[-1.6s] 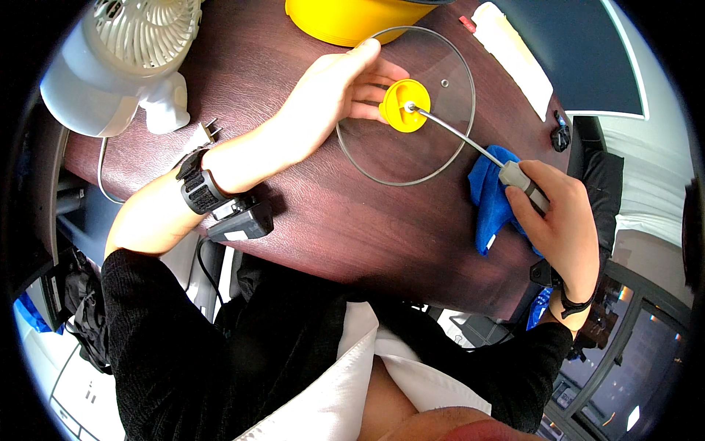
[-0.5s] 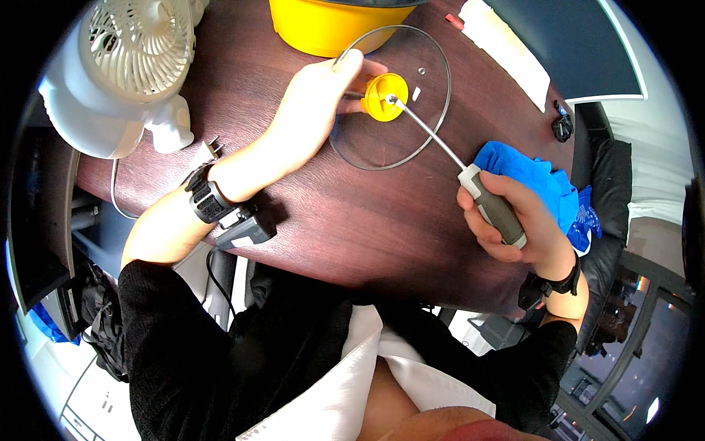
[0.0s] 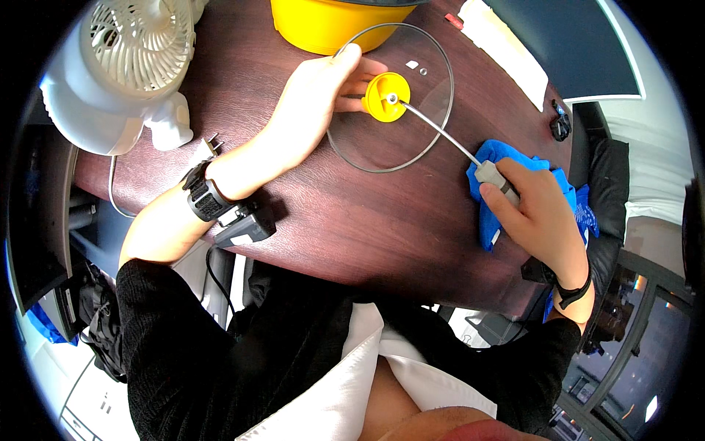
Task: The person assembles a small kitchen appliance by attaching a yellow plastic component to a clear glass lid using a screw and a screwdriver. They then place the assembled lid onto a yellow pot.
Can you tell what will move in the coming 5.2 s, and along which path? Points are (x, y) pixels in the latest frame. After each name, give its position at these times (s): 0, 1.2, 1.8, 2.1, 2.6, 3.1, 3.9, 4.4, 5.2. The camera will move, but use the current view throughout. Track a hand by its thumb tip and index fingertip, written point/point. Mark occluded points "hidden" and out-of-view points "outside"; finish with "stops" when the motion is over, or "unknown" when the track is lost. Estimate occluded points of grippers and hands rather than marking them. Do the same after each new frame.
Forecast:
screwdriver with gray handle: (476, 163) (470, 165) (473, 164) (472, 161) (471, 162) (467, 163) (478, 158) (450, 169) (468, 157)
right hand: (485, 191)/(496, 188) (480, 196)/(492, 190) (481, 193)/(494, 189) (482, 190)/(496, 186) (482, 186)/(491, 200) (483, 180)/(474, 200) (487, 180)/(498, 190) (477, 168)/(444, 209) (475, 183)/(481, 176)

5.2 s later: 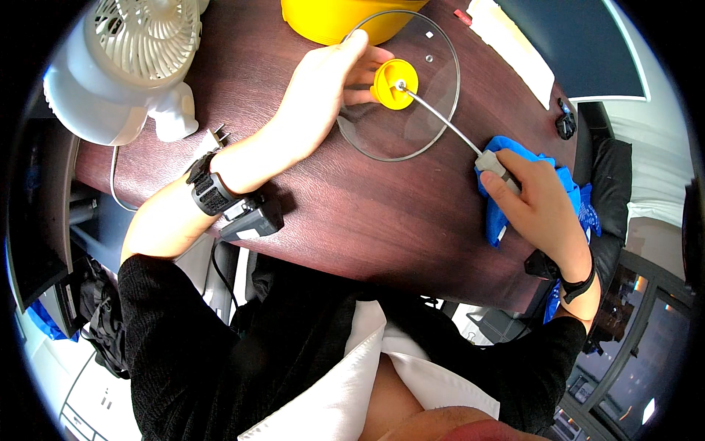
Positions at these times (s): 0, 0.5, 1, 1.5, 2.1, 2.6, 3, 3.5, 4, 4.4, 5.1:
glass lid with yellow knob: (398, 85) (401, 86) (396, 81) (399, 74) (403, 81) (401, 84) (402, 83) (401, 79) (403, 75) (401, 70) (396, 42)
screwdriver with gray handle: (478, 152) (482, 152) (470, 159) (475, 151) (481, 144) (529, 134) (527, 141) (480, 108) (462, 119) (458, 116) (442, 100)
left hand: (358, 34)/(392, 56) (361, 34)/(395, 57) (369, 41)/(396, 55) (362, 27)/(395, 45) (363, 30)/(399, 52) (354, 25)/(390, 53) (354, 27)/(390, 53) (352, 24)/(387, 51) (351, 26)/(389, 47) (355, 31)/(391, 41) (372, 75)/(380, 16)
right hand: (484, 179)/(491, 173) (488, 178)/(497, 178) (483, 172)/(475, 203) (484, 174)/(480, 191) (488, 172)/(488, 162) (543, 114)/(508, 138) (535, 111)/(510, 132) (463, 107)/(481, 127) (437, 108)/(458, 124) (435, 106)/(456, 123) (424, 82)/(432, 114)

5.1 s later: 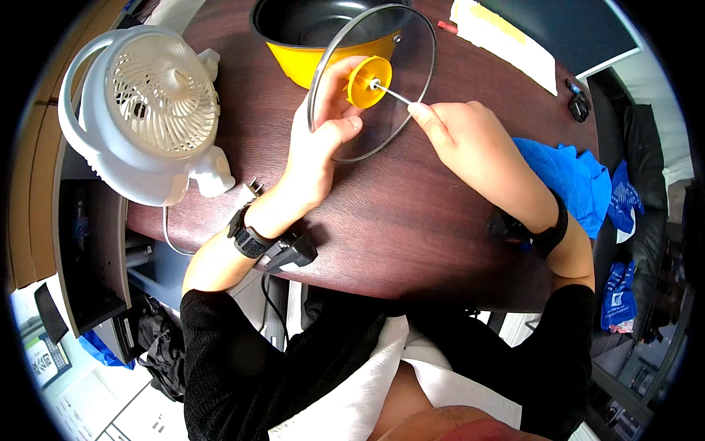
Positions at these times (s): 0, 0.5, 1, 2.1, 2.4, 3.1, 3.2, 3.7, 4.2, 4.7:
glass lid with yellow knob: (372, 83) (374, 84) (372, 87) (363, 83) (372, 88) (367, 85) (363, 84) (359, 77) (358, 81) (366, 86)
screwdriver with gray handle: (435, 120) (433, 137) (462, 116) (428, 143) (437, 125) (451, 122) (451, 121) (447, 114) (423, 119) (431, 142)
left hand: (357, 121)/(355, 60) (366, 123)/(360, 62) (365, 121)/(358, 67) (351, 126)/(350, 67) (351, 115)/(358, 65) (347, 111)/(353, 65) (344, 116)/(349, 64) (348, 125)/(343, 57) (350, 133)/(345, 59) (355, 129)/(358, 70)
right hand: (411, 110)/(432, 135) (408, 109)/(429, 153) (415, 108)/(441, 112) (396, 103)/(428, 142) (409, 112)/(431, 139) (409, 108)/(434, 120) (406, 107)/(433, 116) (400, 97)/(429, 114) (389, 100)/(418, 132) (399, 103)/(432, 142)

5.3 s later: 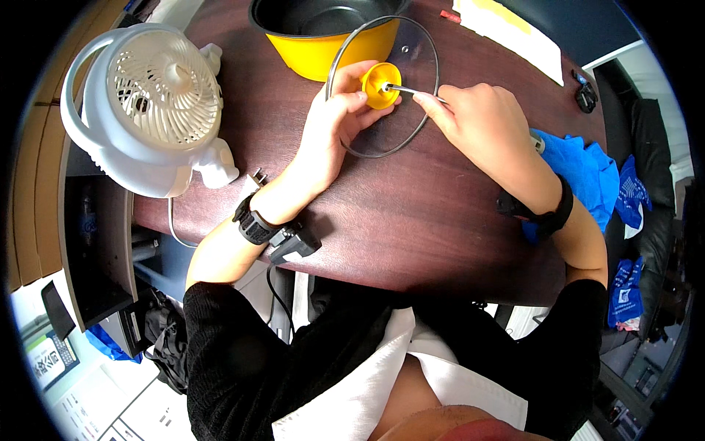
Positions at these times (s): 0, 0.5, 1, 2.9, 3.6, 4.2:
screwdriver with gray handle: (468, 112) (467, 113) (464, 114) (454, 120) (441, 118) (438, 132)
left hand: (355, 89)/(378, 64) (354, 88)/(377, 64) (359, 92)/(375, 64) (356, 102)/(379, 66) (365, 126)/(374, 62) (362, 120)/(368, 58)
right hand: (420, 102)/(447, 109) (421, 104)/(445, 110) (419, 102)/(447, 117) (420, 109)/(448, 129) (407, 96)/(445, 131) (407, 91)/(438, 132)

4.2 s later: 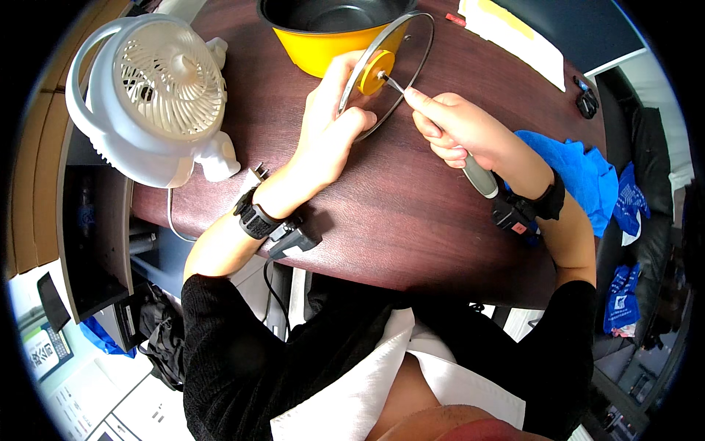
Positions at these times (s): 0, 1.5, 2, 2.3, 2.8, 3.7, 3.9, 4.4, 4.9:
glass lid with yellow knob: (381, 75) (379, 77) (377, 75) (374, 75) (373, 74) (367, 64) stops
screwdriver with gray handle: (441, 131) (449, 112) (443, 111) (441, 112) (439, 127) (425, 137) (426, 140) (438, 131) (444, 108)
left hand: (366, 117)/(374, 56) (360, 93)/(373, 54) (366, 101)/(369, 56) (362, 108)/(365, 57) (361, 103)/(363, 58) (357, 116)/(356, 53) (357, 116)/(356, 53) (344, 87)/(353, 43) (333, 76)/(356, 42)
right hand: (410, 90)/(440, 132) (414, 98)/(439, 123) (406, 92)/(434, 122) (401, 92)/(431, 124) (402, 86)/(435, 127) (397, 84)/(426, 130) (397, 85)/(426, 129) (412, 90)/(440, 142) (406, 89)/(434, 119)

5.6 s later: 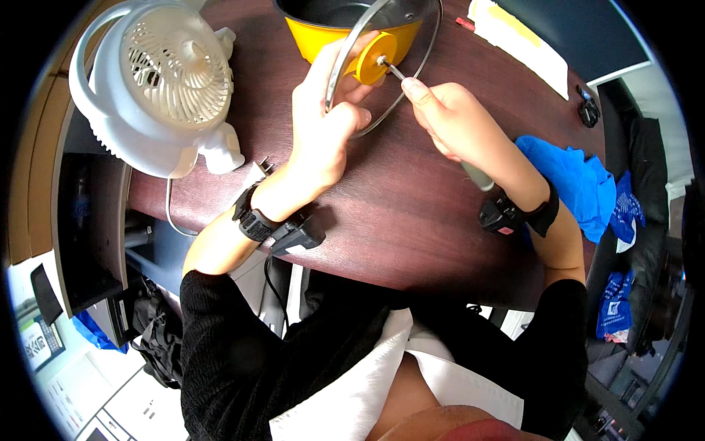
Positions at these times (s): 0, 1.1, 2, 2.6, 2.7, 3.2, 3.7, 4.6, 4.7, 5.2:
glass lid with yellow knob: (380, 60) (385, 68) (388, 70) (395, 72) (398, 71) (378, 63) (382, 66) stops
screwdriver with gray handle: (441, 120) (472, 106) (452, 112) (449, 137) (454, 140) (484, 95) (482, 97) (475, 106) (474, 107) (457, 103)
left hand: (357, 109)/(366, 35) (363, 103)/(372, 45) (364, 125)/(376, 50) (365, 124)/(380, 48) (364, 120)/(381, 47) (343, 87)/(373, 38) (342, 85)/(374, 38) (351, 92)/(380, 43) (353, 92)/(380, 44) (364, 113)/(374, 45)
right hand: (406, 82)/(431, 131) (419, 96)/(452, 105) (412, 92)/(442, 123) (415, 82)/(451, 136) (417, 83)/(454, 135) (428, 90)/(462, 97) (419, 95)/(461, 104) (423, 96)/(464, 118) (422, 95)/(462, 117) (412, 87)/(449, 113)

